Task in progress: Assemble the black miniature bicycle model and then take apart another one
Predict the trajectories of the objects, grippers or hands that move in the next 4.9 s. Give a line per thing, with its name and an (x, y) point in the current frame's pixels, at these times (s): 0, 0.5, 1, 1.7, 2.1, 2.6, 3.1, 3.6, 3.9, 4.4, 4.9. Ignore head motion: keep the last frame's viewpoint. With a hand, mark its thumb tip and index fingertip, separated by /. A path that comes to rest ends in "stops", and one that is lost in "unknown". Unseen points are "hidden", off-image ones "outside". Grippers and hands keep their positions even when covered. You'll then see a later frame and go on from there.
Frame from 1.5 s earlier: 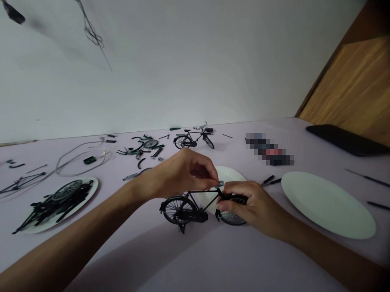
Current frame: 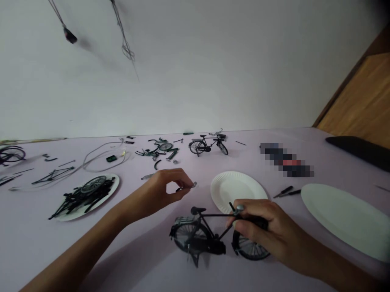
black miniature bicycle: (216, 234) (218, 256) (224, 261) (225, 257) (224, 269) (219, 265) (215, 258) (241, 191) (238, 192) (232, 196) (229, 197)
small silver handlebar part: (192, 185) (224, 203) (223, 211) (222, 206) (218, 216) (218, 218) (219, 213) hidden hidden hidden hidden
left hand: (191, 189)/(194, 188) (223, 210)/(226, 208) (224, 218)/(221, 214) (223, 213)/(221, 209) (221, 222)/(219, 215) (220, 225)/(218, 216) (221, 216)/(223, 209) (198, 192)/(196, 185) (202, 197)/(202, 192) (198, 187)/(199, 186) (202, 182)/(194, 171)
right hand: (233, 223)/(233, 234) (228, 228)/(227, 245) (229, 230)/(231, 252) (228, 231)/(225, 247) (226, 236)/(224, 252) (221, 236)/(222, 251) (221, 228)/(222, 246) (254, 175)/(248, 183) (251, 177)/(244, 184) (244, 183)/(241, 190) (242, 191)/(243, 202)

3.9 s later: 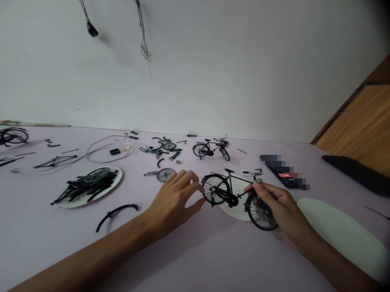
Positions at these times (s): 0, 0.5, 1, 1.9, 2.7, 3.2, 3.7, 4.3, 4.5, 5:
black miniature bicycle: (238, 197) (233, 200) (230, 200) (227, 203) (226, 205) (225, 209) (225, 209) (226, 205) stops
left hand: (204, 198)/(204, 194) (201, 188)/(202, 188) (206, 184)/(199, 172) (205, 187)/(198, 173) (207, 191)/(206, 182) (204, 198)/(203, 191) (203, 195)/(203, 192) (204, 190)/(201, 181) (204, 190)/(202, 177) (204, 191)/(205, 176)
right hand: (252, 184)/(244, 190) (245, 189)/(240, 195) (243, 196)/(242, 207) (243, 204)/(236, 201) (241, 206)/(235, 205) (241, 209)/(237, 212) (240, 210)/(237, 214) (239, 207)/(235, 210) (238, 206)/(236, 208) (239, 205)/(236, 207)

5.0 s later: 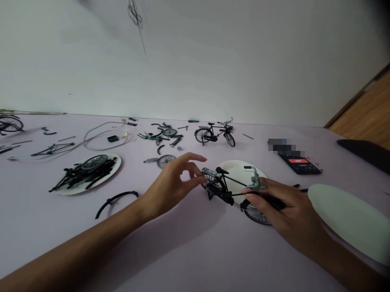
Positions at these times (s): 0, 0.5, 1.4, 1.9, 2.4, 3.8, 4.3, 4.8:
black miniature bicycle: (233, 191) (233, 192) (232, 192) (232, 192) (237, 191) (206, 148) (247, 180) (251, 180)
left hand: (207, 177)/(208, 162) (208, 177)/(208, 160) (205, 180)/(209, 174) (207, 179)/(206, 178) (211, 178)/(213, 176) (197, 158)/(190, 148) (213, 186)/(238, 182) (230, 204)/(244, 189)
right hand: (247, 192)/(244, 194) (248, 195)/(243, 196) (247, 196)/(245, 199) (247, 194)/(244, 197) (256, 193)/(252, 198) (279, 167)/(273, 159) (264, 193)/(238, 190) (254, 184)/(239, 174)

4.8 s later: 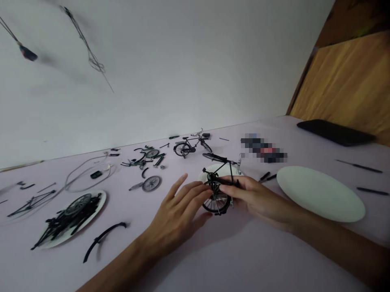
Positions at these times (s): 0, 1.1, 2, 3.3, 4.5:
black miniature bicycle: (219, 182) (214, 199) (214, 203) (212, 205) (210, 209)
left hand: (207, 209)/(212, 192) (204, 216)/(211, 220) (203, 219)/(212, 224) (202, 221)/(213, 223) (200, 209)/(205, 206)
right hand: (220, 185)/(210, 179) (213, 204)/(209, 194) (212, 206)/(208, 197) (212, 209)/(206, 197) (212, 212)/(204, 196)

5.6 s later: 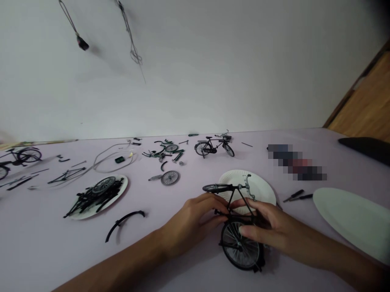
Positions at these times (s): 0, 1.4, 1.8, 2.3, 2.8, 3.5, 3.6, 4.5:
black miniature bicycle: (238, 219) (239, 220) (239, 218) (280, 158) (263, 168) (247, 194) (242, 202) (238, 227)
loose miniature spoked wheel: (170, 178) (170, 178) (170, 178) (170, 178) (173, 181) (181, 183) stops
left hand: (227, 220)/(230, 217) (221, 218)/(227, 214) (175, 171)/(174, 170) (168, 185)/(165, 168) (178, 189)/(177, 181) (204, 198)/(204, 192) (218, 215)/(216, 196) (237, 255)/(255, 260)
right hand: (241, 225)/(227, 198) (240, 229)/(223, 202) (246, 224)/(233, 201) (280, 164)/(275, 153) (262, 180)/(260, 164) (251, 197)/(241, 181) (246, 206)/(234, 187) (238, 224)/(228, 205)

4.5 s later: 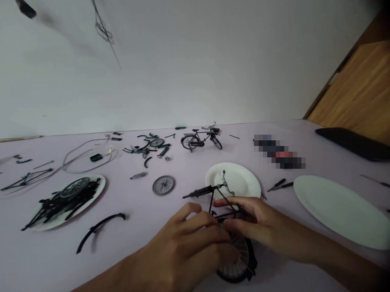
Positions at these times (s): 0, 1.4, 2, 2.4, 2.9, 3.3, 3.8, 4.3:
black miniature bicycle: (224, 224) (213, 230) (203, 212) (199, 192) (198, 189) (197, 198) (199, 206) (191, 207)
left hand: (222, 255)/(241, 258) (200, 202)/(198, 202) (192, 191)/(190, 191) (181, 179)/(178, 176) (178, 176)/(177, 163) (183, 178)/(183, 175) (186, 179)/(187, 177) (180, 184)/(185, 189)
right hand: (225, 221)/(215, 200) (231, 225)/(222, 210) (233, 204)/(240, 221) (242, 196)/(240, 196) (236, 197)/(235, 197) (228, 217)/(218, 198) (220, 249)/(209, 210) (228, 245)/(213, 205)

